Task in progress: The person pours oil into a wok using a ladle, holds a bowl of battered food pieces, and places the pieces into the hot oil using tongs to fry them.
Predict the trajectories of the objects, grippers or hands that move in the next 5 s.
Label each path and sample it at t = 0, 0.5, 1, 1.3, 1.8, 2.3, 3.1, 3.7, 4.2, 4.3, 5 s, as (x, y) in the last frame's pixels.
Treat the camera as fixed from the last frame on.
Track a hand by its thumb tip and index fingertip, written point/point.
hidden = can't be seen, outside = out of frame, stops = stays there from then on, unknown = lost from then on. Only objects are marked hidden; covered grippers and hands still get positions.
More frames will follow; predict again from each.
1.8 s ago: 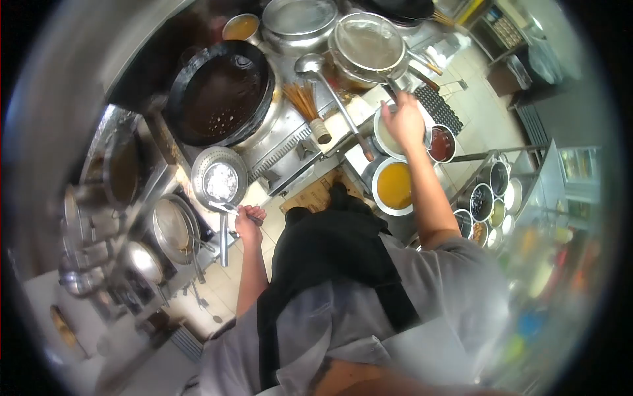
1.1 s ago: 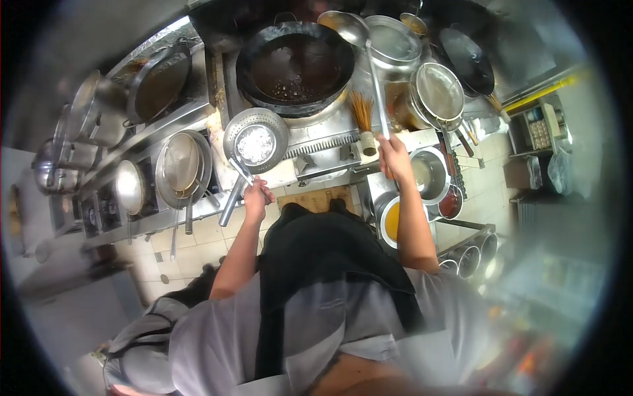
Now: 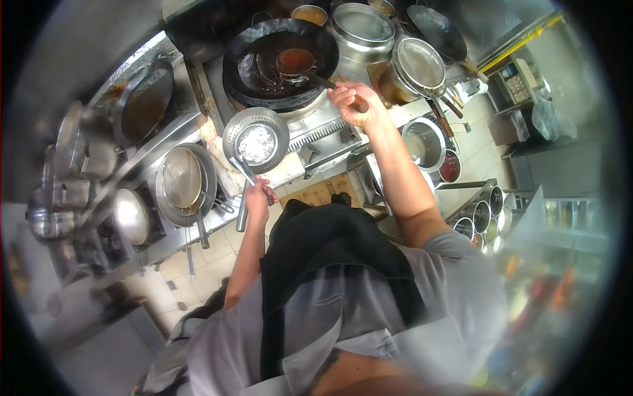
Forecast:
long steel ladle with wooden handle: (315, 77) (326, 71) (353, 57) (396, 55) (447, 77) (448, 81) (329, 67) (335, 65) (429, 66) (442, 73) (420, 63)
metal tongs: (245, 171) (252, 174) (259, 171) (270, 167) (289, 163) (284, 170) (256, 188) (263, 179) (277, 162) (278, 160) (273, 167)
left hand: (259, 175)/(267, 183) (266, 177)/(275, 185) (273, 174)/(282, 181) (281, 169)/(289, 178) (301, 168)/(307, 177) (294, 175)/(300, 183) (270, 191)/(278, 200) (276, 182)/(283, 191) (288, 167)/(295, 177) (289, 165)/(295, 176) (284, 171)/(290, 180)
right hand: (338, 82)/(334, 88) (349, 80)/(348, 86) (383, 68)/(381, 73) (430, 70)/(427, 74) (465, 91)/(463, 95) (446, 128)/(448, 136) (343, 97)/(346, 109) (371, 79)/(370, 86) (460, 93)/(456, 98) (468, 97)/(462, 101) (428, 109)/(425, 122)

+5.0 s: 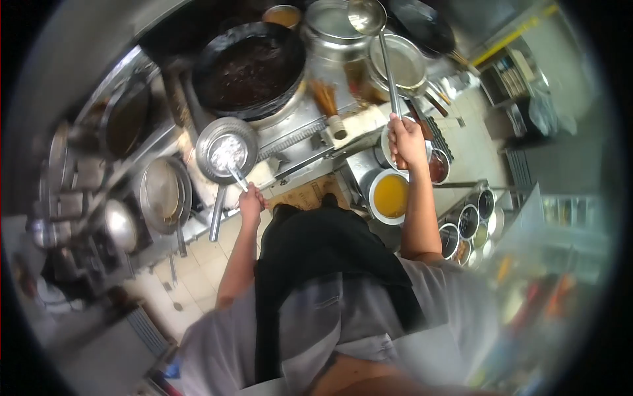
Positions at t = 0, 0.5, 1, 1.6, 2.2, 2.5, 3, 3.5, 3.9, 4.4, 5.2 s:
long steel ladle with wooden handle: (387, 61) (290, 75) (282, 88) (341, 67) (423, 82) (424, 86) (324, 62) (289, 83) (307, 73) (410, 67) (363, 75)
metal tongs: (239, 179) (224, 192) (225, 192) (237, 184) (252, 174) (246, 179) (233, 188) (223, 200) (228, 192) (247, 178) (249, 189)
left hand: (250, 183)/(257, 191) (236, 195)/(244, 203) (237, 195)/(246, 203) (249, 188)/(257, 196) (263, 180)/(269, 189) (257, 184)/(264, 193) (244, 191)/(252, 200) (234, 201)/(243, 208) (239, 194)/(248, 203) (258, 182)/(265, 193) (263, 191)/(271, 193)
right hand: (393, 115)/(390, 130) (305, 107)/(312, 121) (310, 98)/(309, 108) (380, 86)/(377, 94) (441, 100)/(435, 106) (418, 127)/(420, 139) (339, 108)/(342, 122) (307, 107)/(307, 118) (340, 95)/(336, 105) (433, 104)/(425, 113) (376, 134)/(381, 135)

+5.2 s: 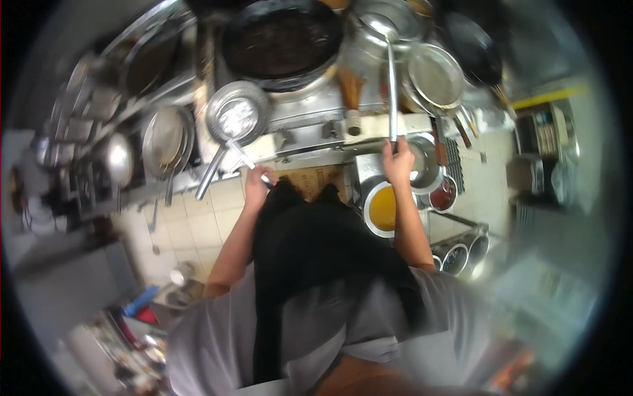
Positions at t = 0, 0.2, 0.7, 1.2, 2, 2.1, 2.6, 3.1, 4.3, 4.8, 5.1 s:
long steel ladle with wooden handle: (392, 77) (372, 92) (328, 95) stops
metal tongs: (244, 158) (246, 153) (257, 121) (258, 125) (217, 112) (216, 111) (231, 99) (230, 66) (221, 103) (231, 81) (251, 37)
steel bowl of battered food: (237, 117) (237, 117) (237, 117) (238, 118) (226, 117) (227, 114) (227, 113) (228, 105) (216, 127) (234, 116) (234, 110)
white battered food piece: hidden hidden hidden hidden hidden hidden hidden (208, 81) (268, 47) (268, 47) hidden
white battered food piece: hidden hidden hidden hidden hidden hidden hidden hidden hidden (213, 93) (229, 55)
left hand: (258, 165)/(265, 169) (255, 160)/(262, 164) (266, 131)/(278, 130) (226, 132)/(226, 138) (211, 134)/(213, 138) (212, 132)/(214, 136) (215, 134)/(218, 138) (215, 128)/(220, 132) (204, 149)/(207, 155) (216, 137)/(219, 140) (217, 133)/(221, 135)
right hand: (387, 142)/(393, 145) (376, 141)/(384, 143) (270, 141)/(269, 127) (269, 132)/(274, 126) (228, 113)/(234, 110) (228, 111)/(233, 107) (247, 97)/(254, 95) (254, 65)/(257, 57) (228, 104)/(234, 98) (251, 83)/(254, 77) (270, 38)/(275, 32)

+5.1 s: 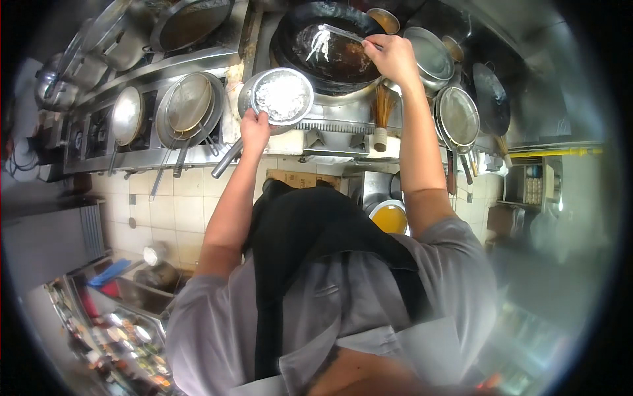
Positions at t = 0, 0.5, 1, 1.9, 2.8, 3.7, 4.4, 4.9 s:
metal tongs: (346, 35) (348, 15) (299, 99) (343, 30) (306, 102) (355, 45) (367, 44) (301, 89)
steel bowl of battered food: (282, 96) (271, 108) (280, 102) (287, 93) (286, 98) (280, 93) (279, 95) (287, 92)
white battered food piece: hidden hidden hidden hidden hidden (336, 50) (341, 67) (341, 67)
left hand: (263, 112)/(264, 116) (253, 127)/(255, 131) (263, 117)/(262, 124) (268, 108)/(269, 112) (267, 112)/(265, 119) (264, 109)/(264, 116) (261, 113)/(261, 119) (269, 107)/(267, 113)
right hand: (366, 43)/(368, 40) (353, 24)/(363, 26) (313, 102)/(315, 100) (358, 36)/(360, 32) (319, 104)/(319, 101) (369, 51)/(370, 50) (375, 56)/(381, 56) (320, 96)/(319, 91)

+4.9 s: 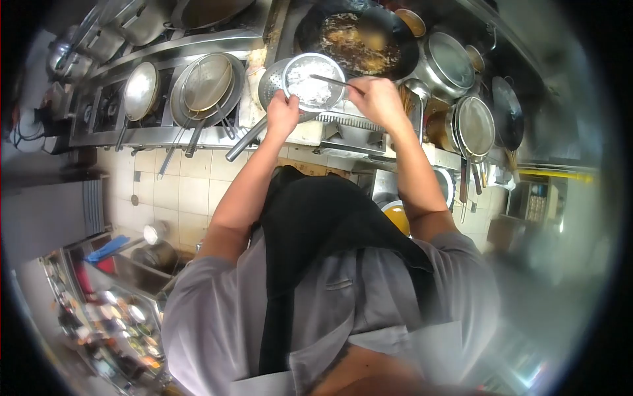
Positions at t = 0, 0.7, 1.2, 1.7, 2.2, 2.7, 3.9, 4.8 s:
metal tongs: (332, 81) (391, 13) (376, 17) (323, 73) (367, 51) (407, 36) (342, 58) (370, 41)
steel bowl of battered food: (314, 82) (326, 62) (296, 93) (306, 80) (323, 77) (312, 79) (320, 73) (301, 79)
white battered food piece: hidden hidden hidden hidden (344, 44) (389, 37) hidden hidden
left hand: (294, 95)/(291, 101) (308, 76)/(307, 80) (279, 108)/(280, 114) (289, 94)/(287, 102) (303, 90)/(300, 94) (294, 94)/(292, 97) (301, 86)/(296, 91) (284, 94)/(284, 95)
right hand: (351, 91)/(350, 86) (412, 26)/(413, 23) (389, 16)/(393, 16) (340, 79)/(344, 76) (387, 65)/(388, 58) (419, 44)/(420, 43) (361, 70)/(365, 70) (382, 47)/(388, 47)

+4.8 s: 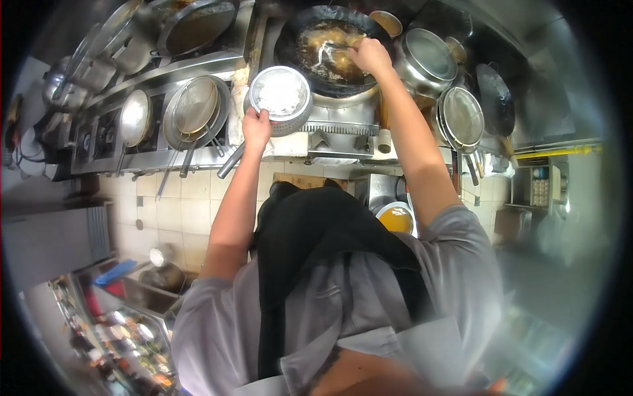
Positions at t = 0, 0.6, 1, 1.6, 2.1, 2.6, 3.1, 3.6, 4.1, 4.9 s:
metal tongs: (339, 47) (306, 90) (309, 69) (332, 30) (307, 81) (310, 90) (316, 69) (356, 49) (329, 71) (331, 48)
steel bowl of battered food: (279, 93) (286, 98) (288, 89) (276, 90) (281, 90) (289, 89) (286, 85) (281, 87) (287, 87) (288, 82)
white battered food piece: hidden hidden (286, 65) (315, 37) hidden hidden hidden hidden hidden hidden
white battered food piece: hidden hidden hidden hidden hidden hidden (294, 67) (340, 49) hidden hidden
left hand: (264, 109)/(265, 110) (270, 112)/(267, 118) (271, 103)/(271, 108) (262, 106)/(264, 108) (266, 105)/(265, 112) (275, 103)/(272, 111) (272, 101)/(271, 105) (267, 103)/(267, 104) (271, 102)/(269, 109) (272, 98)/(270, 103)
right hand: (351, 51)/(358, 50) (323, 98)/(326, 95) (333, 79)/(335, 77) (348, 39)/(351, 36) (320, 83)/(328, 82) (323, 97)/(332, 99) (335, 80)/(340, 80) (369, 55)/(372, 56) (339, 79)/(347, 79) (349, 59)/(352, 58)

